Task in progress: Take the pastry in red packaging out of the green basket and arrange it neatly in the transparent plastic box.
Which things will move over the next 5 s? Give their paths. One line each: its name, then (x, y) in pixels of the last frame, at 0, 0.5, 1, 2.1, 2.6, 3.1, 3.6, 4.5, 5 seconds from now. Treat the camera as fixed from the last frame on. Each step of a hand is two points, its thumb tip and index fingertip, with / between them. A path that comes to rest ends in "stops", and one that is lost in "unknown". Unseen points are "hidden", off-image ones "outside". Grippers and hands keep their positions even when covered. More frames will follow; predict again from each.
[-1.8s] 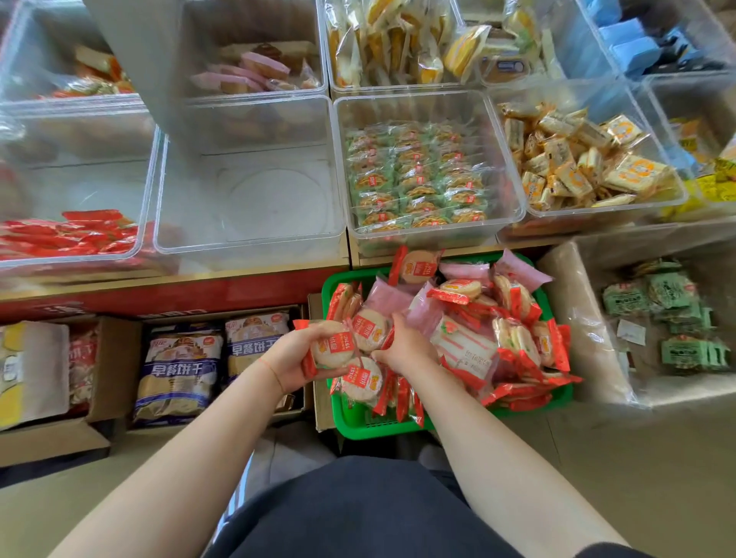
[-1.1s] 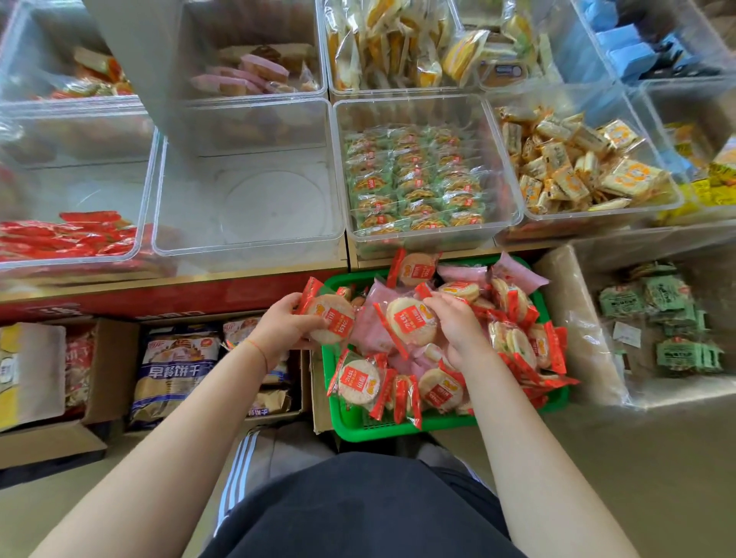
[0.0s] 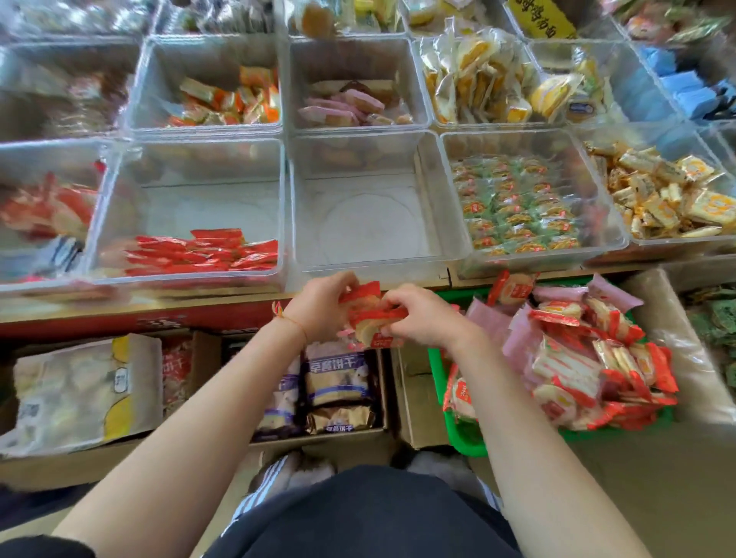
round pastry in red-edged wrapper: (361, 298) outside (41, 183) (26, 183) (161, 189) (179, 215) (190, 203) stops
round pastry in red-edged wrapper: (375, 323) (242, 227) (244, 224) hidden (213, 218) (213, 218) (213, 218) (202, 235) (188, 238)
left hand: (359, 303)/(356, 289) (108, 210)/(99, 208) (135, 224)/(128, 222) (143, 231)/(134, 222) (149, 231)/(152, 247) (149, 232)/(152, 245) (149, 232)/(149, 245) (150, 234)/(150, 242) (148, 239)/(150, 243)
right hand: (383, 330)/(378, 314) (220, 233)/(222, 219) (238, 216)/(240, 215) (142, 214)/(149, 207) (250, 203)/(243, 202) (224, 223)/(250, 232) (221, 206)/(249, 210) (219, 235)/(214, 233) (200, 234)/(220, 244)

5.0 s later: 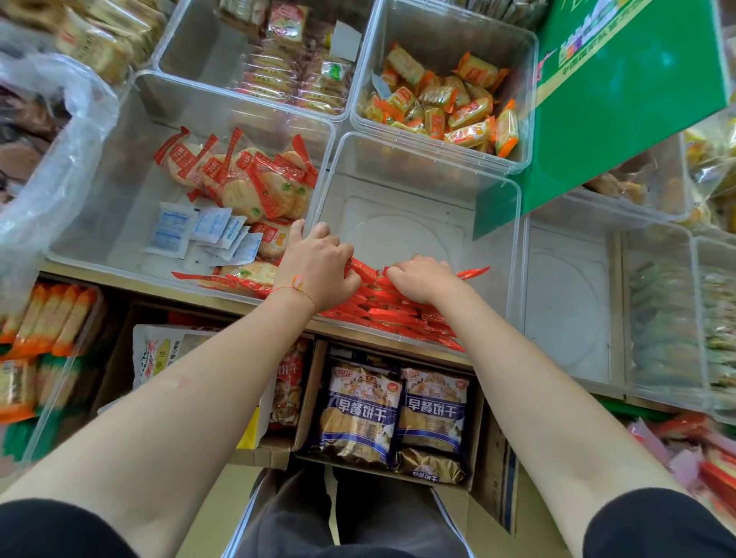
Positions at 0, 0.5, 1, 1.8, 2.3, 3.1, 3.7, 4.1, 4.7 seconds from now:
round pastry in red-edged wrapper: (389, 276) (406, 271) stops
round pastry in red-edged wrapper: hidden hidden hidden hidden hidden outside (693, 507) (677, 503) (481, 459)
round pastry in red-edged wrapper: hidden hidden hidden outside hidden hidden outside outside (565, 538)
left hand: (352, 268)/(340, 264) (401, 263)/(396, 265) (408, 266)/(398, 276) (557, 326)/(536, 337) (698, 478)/(685, 483) outside (716, 495)/(688, 487) (691, 475)/(672, 477) (492, 430)/(497, 440)
right hand: (392, 266)/(395, 274) (419, 267)/(406, 269) (433, 265)/(438, 279) (588, 362)/(570, 364) outside outside outside outside (560, 496)/(569, 462)

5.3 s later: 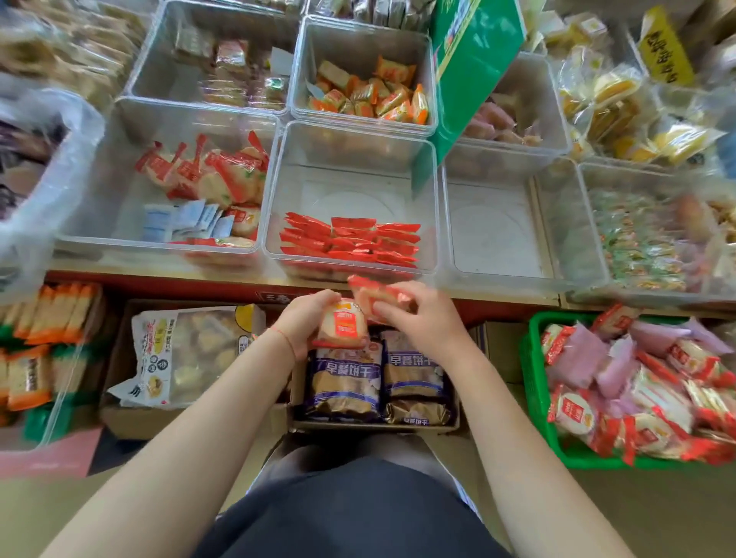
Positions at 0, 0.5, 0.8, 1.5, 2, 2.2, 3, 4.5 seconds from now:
round pastry in red-edged wrapper: (342, 324) (317, 173) (323, 167) (317, 150) (323, 159) (325, 165) hidden hidden
round pastry in red-edged wrapper: (378, 298) (397, 248) (393, 225) (320, 188) (319, 207) stops
left hand: (343, 299)/(346, 307) (321, 181)/(308, 168) (313, 175)/(303, 170) (309, 160)/(298, 164) (311, 167)/(306, 168) (316, 171)/(309, 164) (319, 167)/(304, 149) (481, 227)/(480, 234)
right hand: (376, 302)/(376, 296) (405, 251)/(406, 252) (401, 220)/(394, 224) (312, 189)/(321, 192) (349, 163)/(355, 153) (327, 168)/(328, 161) (312, 204)/(309, 217) (520, 337)/(506, 336)

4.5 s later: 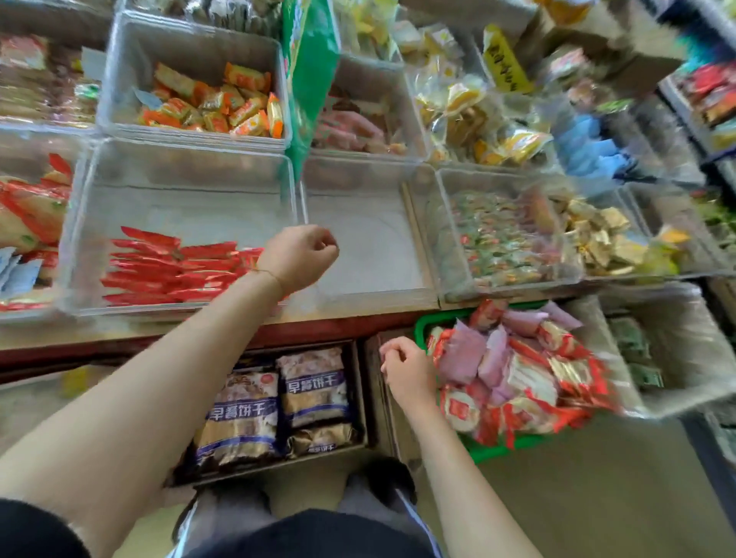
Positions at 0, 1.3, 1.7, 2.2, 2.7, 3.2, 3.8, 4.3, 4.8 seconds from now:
round pastry in red-edged wrapper: (460, 410) (465, 378) (461, 382) (469, 373) (416, 346) (160, 361) (107, 197) (140, 208) (147, 213)
round pastry in red-edged wrapper: hidden (516, 419) (517, 396) (535, 363) (473, 352) (202, 366) (194, 327) (219, 209) hidden
left hand: (330, 249)/(334, 255) (493, 382)/(479, 372) (481, 367)/(477, 368) (484, 345)/(487, 362) (421, 326)/(444, 337) (169, 335)/(187, 338) (105, 208)/(86, 197) (120, 215)/(103, 218) (124, 222)/(108, 216)
right hand: (393, 354)/(378, 357) (511, 406)/(508, 400) (525, 379)/(515, 371) (546, 348)/(536, 347) (465, 374)/(466, 364) (200, 355)/(210, 343) (181, 333)/(198, 305) (226, 211)/(224, 199) (155, 225)/(146, 186)

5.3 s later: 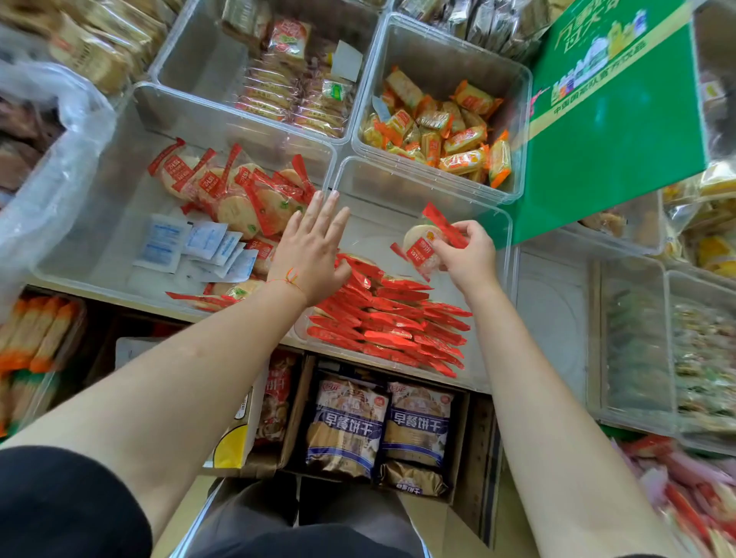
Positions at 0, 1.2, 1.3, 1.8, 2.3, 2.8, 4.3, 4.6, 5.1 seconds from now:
round pastry in red-edged wrapper: (429, 245) (383, 274) hidden hidden hidden hidden hidden hidden hidden
round pastry in red-edged wrapper: hidden hidden hidden hidden hidden hidden (712, 530) (708, 532) (690, 519)
left hand: (349, 256)/(344, 204) (337, 243)/(342, 206) (337, 241)/(342, 206) (335, 243)/(340, 205) (405, 261)/(400, 214) (595, 474)/(586, 469) (727, 532)/(705, 516) (721, 531)/(703, 519) (699, 521)/(686, 503)
right hand: (435, 239)/(444, 232) (378, 248)/(369, 250) (355, 242)/(350, 237) (356, 250)/(351, 243) (477, 375)/(459, 375) (631, 503)/(619, 489) outside/(735, 513) outside outside

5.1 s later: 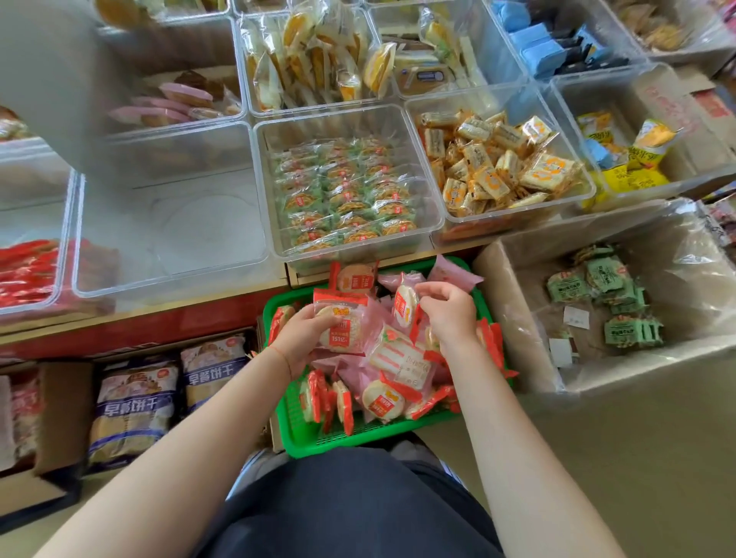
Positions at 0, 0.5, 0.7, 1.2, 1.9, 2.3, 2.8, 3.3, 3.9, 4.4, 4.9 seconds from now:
round pastry in red-edged wrapper: (340, 322) (123, 367) outside outside outside outside outside outside (26, 240) (7, 240) outside
round pastry in red-edged wrapper: (406, 308) (148, 350) outside outside outside (33, 242) hidden hidden hidden hidden hidden
left hand: (340, 319)/(340, 311) (140, 358)/(151, 348) outside outside outside outside outside outside outside outside (19, 318)/(32, 319)
right hand: (422, 299)/(416, 289) (165, 358)/(165, 335) outside outside outside (37, 229)/(41, 232) outside outside (43, 228)/(54, 226) (31, 240)/(32, 222) (84, 339)/(51, 350)

